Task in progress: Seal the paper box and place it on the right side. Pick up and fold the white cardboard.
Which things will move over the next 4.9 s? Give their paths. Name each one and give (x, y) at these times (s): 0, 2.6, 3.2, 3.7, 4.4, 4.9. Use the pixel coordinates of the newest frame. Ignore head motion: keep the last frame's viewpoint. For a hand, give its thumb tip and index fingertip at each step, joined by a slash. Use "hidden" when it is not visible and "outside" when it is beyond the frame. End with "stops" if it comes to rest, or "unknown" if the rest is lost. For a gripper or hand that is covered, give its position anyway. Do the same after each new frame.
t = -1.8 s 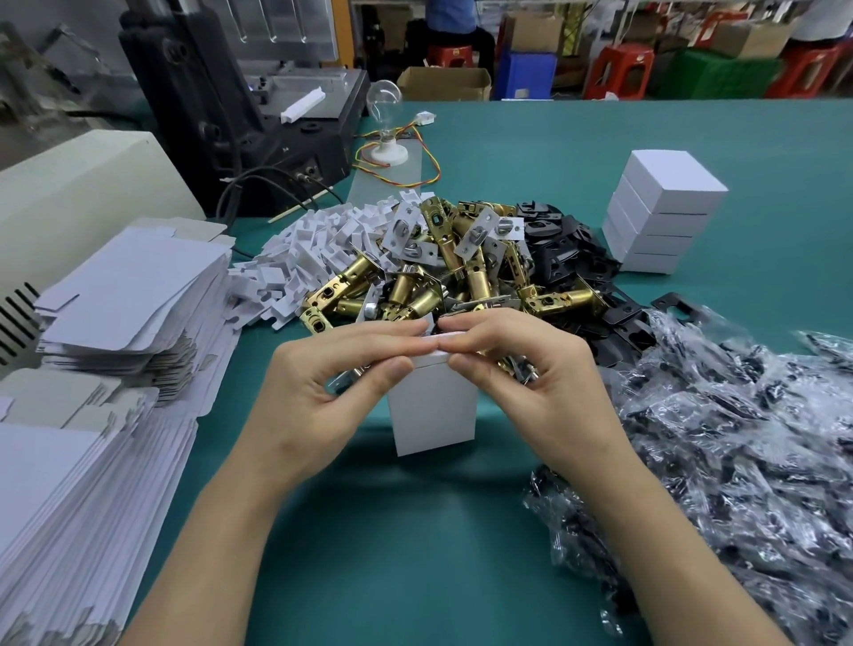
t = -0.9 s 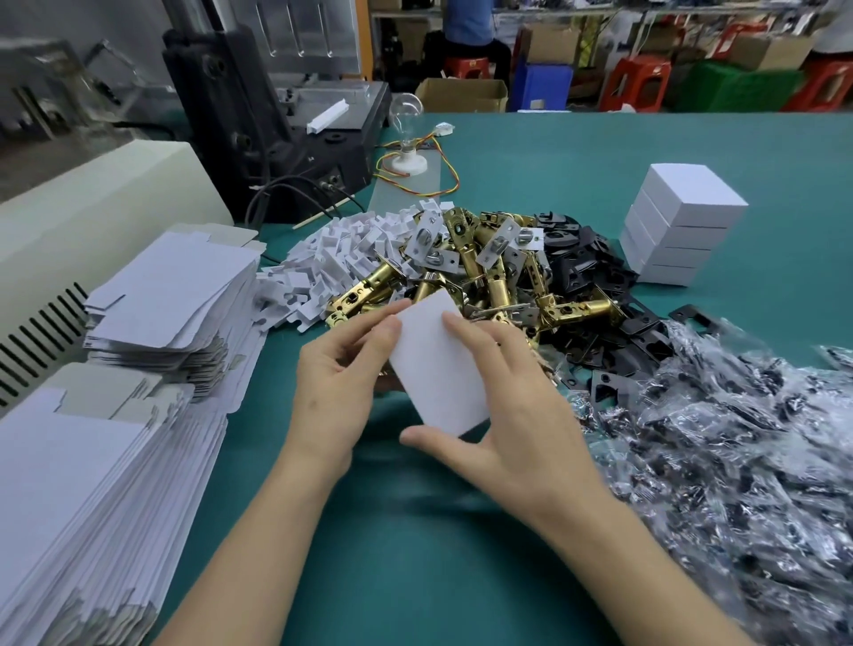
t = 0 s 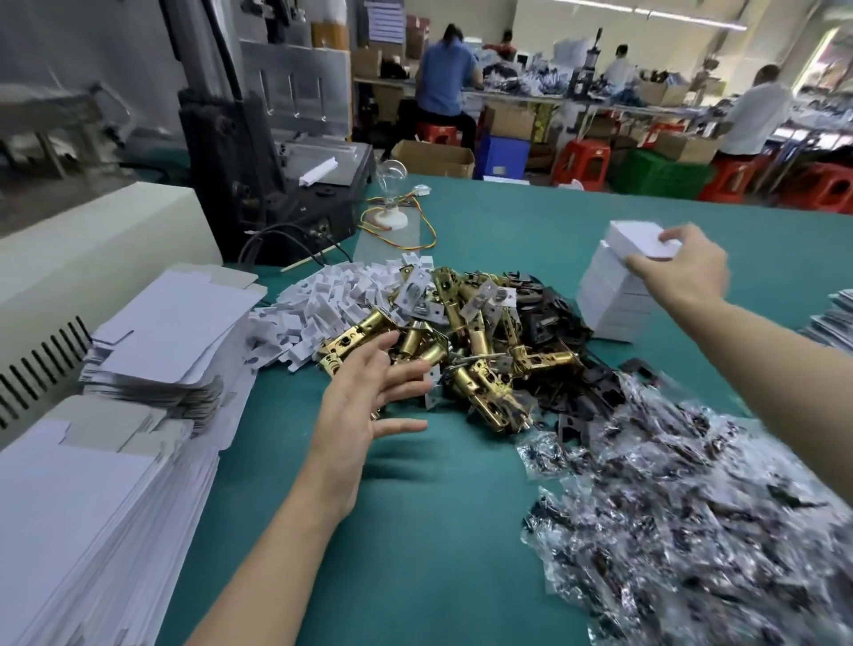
white paper box: hidden (365, 246) (436, 421) (438, 438) (432, 407) (436, 410)
left hand: (378, 348)/(396, 331) (333, 368)/(359, 352) (437, 394)/(460, 390) (469, 434)/(458, 381) (417, 378)/(433, 375) (432, 398)/(431, 382)
right hand: (627, 252)/(658, 240) (416, 228)/(412, 236) (464, 372)/(476, 338) (468, 380)/(477, 387) (468, 380)/(450, 373) (475, 381)/(455, 379)

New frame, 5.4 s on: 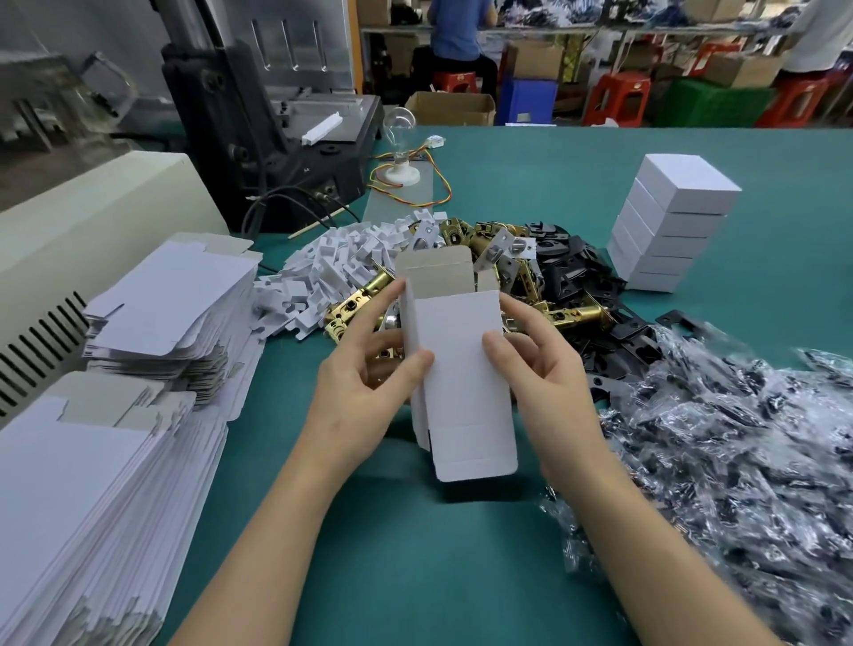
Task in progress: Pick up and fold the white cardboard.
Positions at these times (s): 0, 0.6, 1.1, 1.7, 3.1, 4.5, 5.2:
white paper box: (460, 366) (467, 395) (454, 416) (476, 437) (459, 425) (449, 354) (424, 404)
left hand: (426, 347)/(397, 275) (432, 351)/(440, 322) (422, 350)/(436, 330) (432, 346)/(446, 357) (406, 340)/(426, 325) (382, 322)/(401, 381) (443, 432)/(440, 377)
right hand: (486, 330)/(491, 288) (487, 347)/(482, 301) (475, 344)/(468, 359) (469, 348)/(460, 339) (462, 365)/(448, 343) (445, 398)/(441, 360) (485, 360)/(452, 334)

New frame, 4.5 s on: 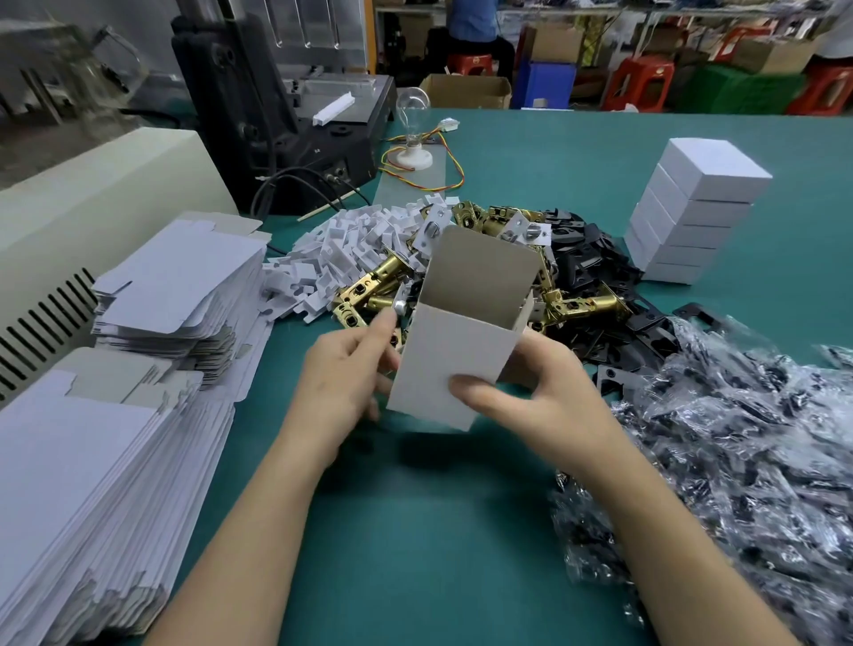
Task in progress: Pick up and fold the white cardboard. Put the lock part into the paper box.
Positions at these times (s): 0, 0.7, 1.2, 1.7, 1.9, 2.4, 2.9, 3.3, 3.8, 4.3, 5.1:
white paper box: (460, 340) (432, 390) (456, 413) (472, 423) (470, 421) (460, 412) (441, 369) (442, 370) (447, 371) (446, 380) (437, 377)
brass door latch: hidden hidden hidden hidden hidden (352, 299) (440, 220) (473, 322) (450, 347) (453, 352) hidden
left hand: (392, 306)/(409, 366) (451, 419)/(449, 363) (458, 468)/(469, 395) (462, 487)/(470, 424) (464, 483)/(469, 427) (456, 462)/(460, 422) (457, 411)/(451, 360) (462, 410)/(453, 352) (456, 411)/(452, 356) (454, 411)/(454, 362) (457, 404)/(452, 347)
right hand: (454, 384)/(451, 346) (498, 346)/(463, 319) (468, 296)/(458, 287) (362, 362)/(362, 347) (328, 312)/(343, 281) (340, 317)/(348, 295) (454, 163)/(487, 160) (440, 332)/(465, 304) (370, 219)/(371, 231) (341, 253)/(343, 262) (443, 326)/(436, 291)

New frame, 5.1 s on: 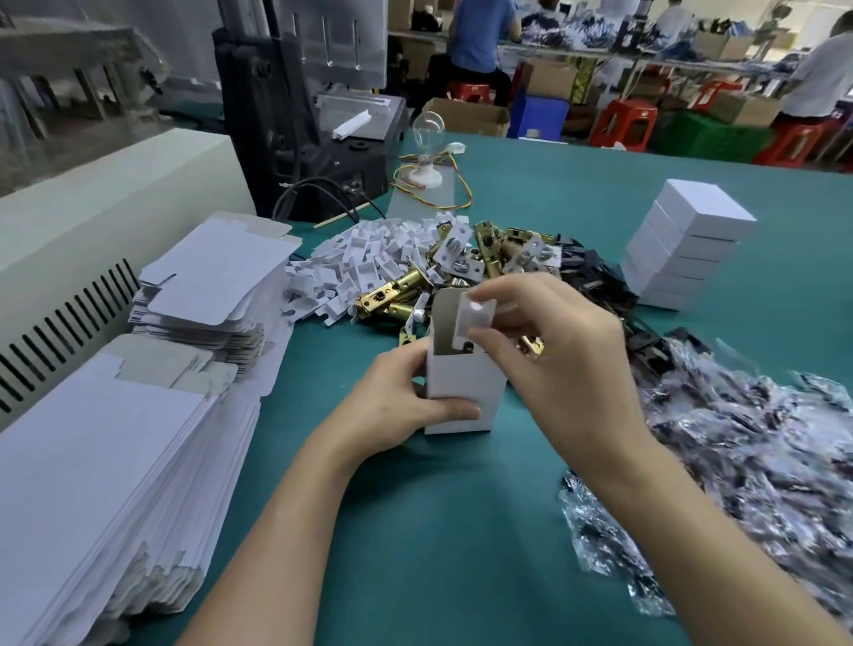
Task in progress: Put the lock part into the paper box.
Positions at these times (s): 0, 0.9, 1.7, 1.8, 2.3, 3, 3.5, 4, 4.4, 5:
white paper box: (462, 380) (447, 375) (480, 379) (479, 379) (481, 380) (476, 387) (480, 388) (477, 383) (475, 380) (478, 376)
black strike plate: hidden hidden hidden hidden (628, 298) (493, 320) (483, 331) (475, 344) (481, 350) (468, 353)
left hand: (480, 406)/(478, 353) (475, 403)/(473, 375) (486, 415)/(493, 364) (486, 416)/(492, 365) (488, 415)/(494, 362) (493, 354)/(469, 299) (486, 340)/(470, 316) (510, 386)/(485, 318) (503, 395)/(480, 325) (497, 413)/(481, 330)
right hand: (479, 331)/(476, 299) (455, 341)/(448, 335) (604, 388)/(597, 358) (595, 395)/(601, 361) (625, 298)/(616, 298) (518, 293)/(496, 289) (499, 321)/(489, 319) (478, 321)/(472, 328) (482, 324)/(464, 325) (548, 430)/(585, 406)

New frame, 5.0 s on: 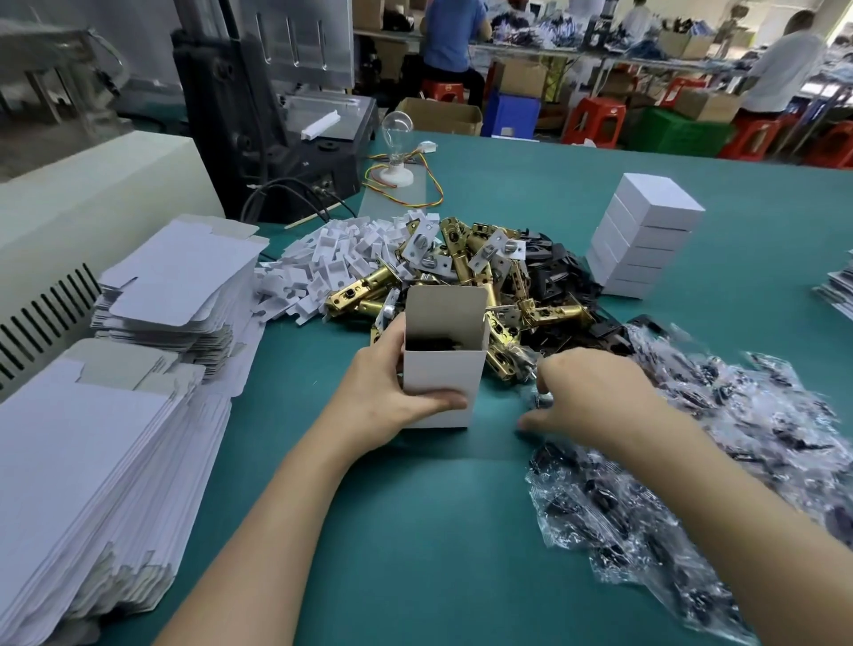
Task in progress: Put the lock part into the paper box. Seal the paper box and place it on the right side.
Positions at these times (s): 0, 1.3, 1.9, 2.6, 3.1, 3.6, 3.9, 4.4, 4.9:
small clear bag of screws: (541, 397) (431, 327) (436, 317) hidden hidden hidden hidden hidden hidden
left hand: (464, 402)/(446, 322) (469, 388)/(439, 322) (439, 335)/(405, 294) (429, 331)/(434, 349) (414, 319)/(409, 268) (432, 327)/(433, 335) (427, 324)/(435, 314) (429, 333)/(445, 317) (422, 331)/(443, 320)
right hand: (515, 417)/(550, 392) (434, 327)/(418, 320) (472, 321)/(478, 298) (467, 335)/(462, 341) (477, 325)/(462, 337) (487, 325)/(471, 332) (472, 329)/(461, 318) (473, 335)/(458, 322) (467, 346)/(459, 330)

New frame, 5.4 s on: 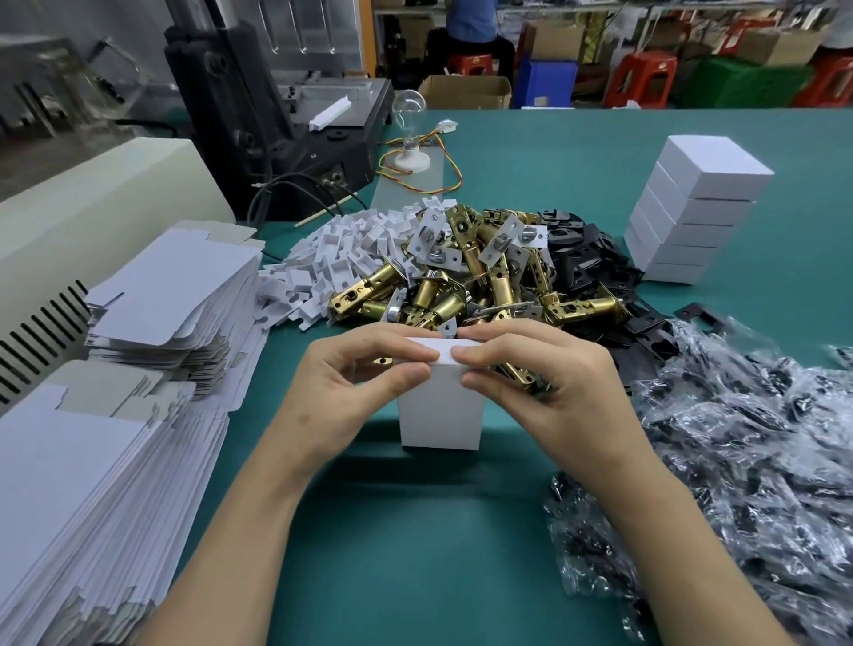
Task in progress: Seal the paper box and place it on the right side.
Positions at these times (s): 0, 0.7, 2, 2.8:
white paper box: (441, 396) (443, 392) (445, 302) (732, 135)
left hand: (426, 363)/(436, 348) (430, 354)/(440, 332) (377, 299)/(395, 262) (400, 321)/(427, 277)
right hand: (469, 370)/(462, 354) (454, 369)/(465, 355) (443, 357)/(470, 285) (704, 144)/(760, 116)

